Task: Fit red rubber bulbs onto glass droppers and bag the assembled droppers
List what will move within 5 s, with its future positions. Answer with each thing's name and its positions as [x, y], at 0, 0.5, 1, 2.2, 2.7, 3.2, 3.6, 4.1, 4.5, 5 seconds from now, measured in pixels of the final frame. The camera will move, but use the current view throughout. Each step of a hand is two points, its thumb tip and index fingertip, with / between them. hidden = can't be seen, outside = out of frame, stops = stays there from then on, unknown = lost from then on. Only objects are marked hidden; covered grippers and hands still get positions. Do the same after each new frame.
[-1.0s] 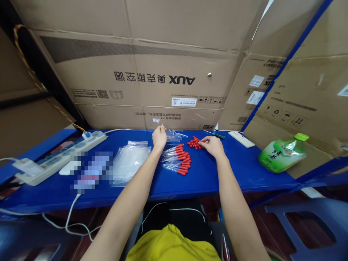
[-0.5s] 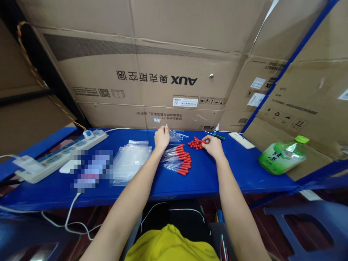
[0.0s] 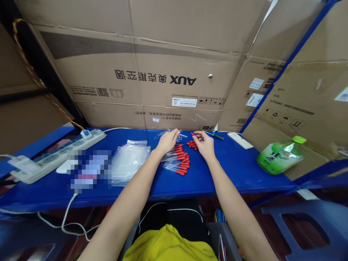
red rubber bulb: [197, 135] [191, 136] [192, 135] [191, 136] stops
clear glass dropper tube: [175, 132] [182, 135] stops
left hand: [180, 133]/[179, 138] [187, 136]/[184, 143] [187, 136]/[184, 144] [185, 137]/[186, 140] [185, 137]/[184, 144] [185, 139]/[185, 144] [183, 137]/[183, 142] [184, 139]/[183, 145] [186, 138]/[184, 144] [188, 139]/[186, 143]
right hand: [193, 136]/[194, 134] [188, 138]/[189, 138] [189, 137]/[190, 137] [187, 139]/[188, 136] [189, 138]/[189, 136] [186, 140]/[186, 139] [190, 137]/[190, 136] stops

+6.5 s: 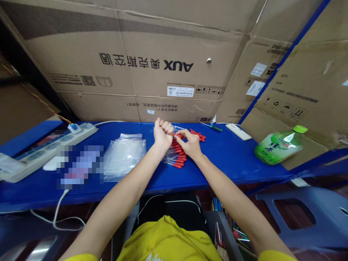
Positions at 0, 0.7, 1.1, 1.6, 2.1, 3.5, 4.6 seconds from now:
left hand: [159, 117]/[159, 129] [160, 122]/[159, 130] [160, 121]/[160, 130] [156, 117]/[157, 128] [160, 114]/[160, 127] [152, 116]/[155, 126] [155, 117]/[156, 127]
right hand: [175, 137]/[175, 136] [175, 140]/[172, 140] [176, 139]/[174, 138] [174, 138]/[174, 134] [175, 138]/[176, 144] stops

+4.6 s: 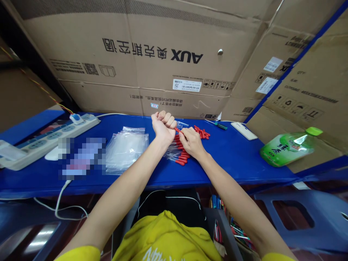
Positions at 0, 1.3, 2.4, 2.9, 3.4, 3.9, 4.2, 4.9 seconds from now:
right hand: [180, 133]/[182, 141] [179, 134]/[181, 140] [177, 134]/[180, 134] [180, 133]/[180, 136] stops

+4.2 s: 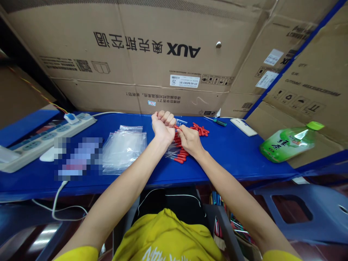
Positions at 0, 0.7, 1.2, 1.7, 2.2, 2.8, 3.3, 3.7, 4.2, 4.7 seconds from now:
left hand: [159, 110]/[159, 120] [154, 103]/[162, 115] [156, 103]/[158, 116] [159, 105]/[160, 118] [161, 106]/[161, 118] [162, 108]/[162, 119] [163, 109]/[162, 120] unknown

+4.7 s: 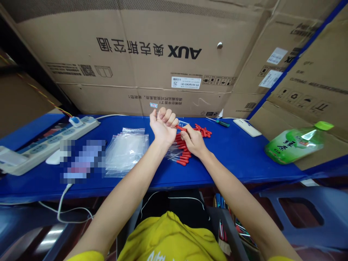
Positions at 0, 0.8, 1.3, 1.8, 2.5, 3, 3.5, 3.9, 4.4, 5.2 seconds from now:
left hand: [156, 107]/[160, 119] [158, 108]/[160, 120] [161, 110]/[161, 121] [161, 109]/[162, 122] [162, 110]/[163, 122] [162, 112]/[163, 123] [162, 111]/[164, 122] [159, 110]/[164, 120] [169, 104]/[174, 114] [159, 112]/[161, 113]
right hand: [181, 132]/[181, 135] [181, 133]/[182, 137] [181, 134]/[182, 140] [181, 134]/[183, 140] [181, 134]/[182, 140] [181, 133]/[183, 139] [181, 133]/[182, 139] [182, 131]/[182, 131] [187, 127]/[185, 132] [185, 129]/[183, 129]

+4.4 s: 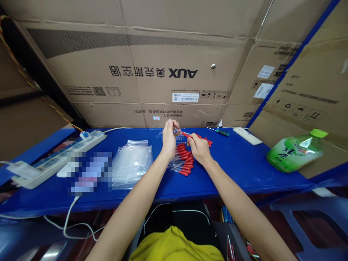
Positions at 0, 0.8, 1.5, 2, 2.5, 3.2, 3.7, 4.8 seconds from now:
red rubber bulb: [186, 135] [184, 139] [181, 144] [181, 144] [181, 144] [181, 144] hidden hidden
clear glass dropper tube: [178, 131] [174, 140] [172, 148] [172, 148] [172, 148] [172, 148] hidden hidden
red rubber bulb: hidden hidden hidden hidden [206, 139] [214, 133] [193, 134] [192, 136]
clear glass dropper tube: hidden hidden hidden hidden [169, 132] [174, 128] [184, 133] [185, 136]
left hand: [171, 118]/[176, 127] [162, 125]/[164, 125] [174, 143]/[176, 142] [173, 144]/[176, 143] [168, 138]/[172, 136] [175, 128]/[177, 133] [185, 134]/[186, 137] [187, 138]/[187, 143]
right hand: [189, 138]/[187, 143] [186, 140]/[185, 140] [204, 134]/[199, 133] [209, 137]/[207, 135] [201, 141]/[205, 141] [208, 130]/[208, 132] [190, 136]/[190, 135] [189, 137]/[190, 138]

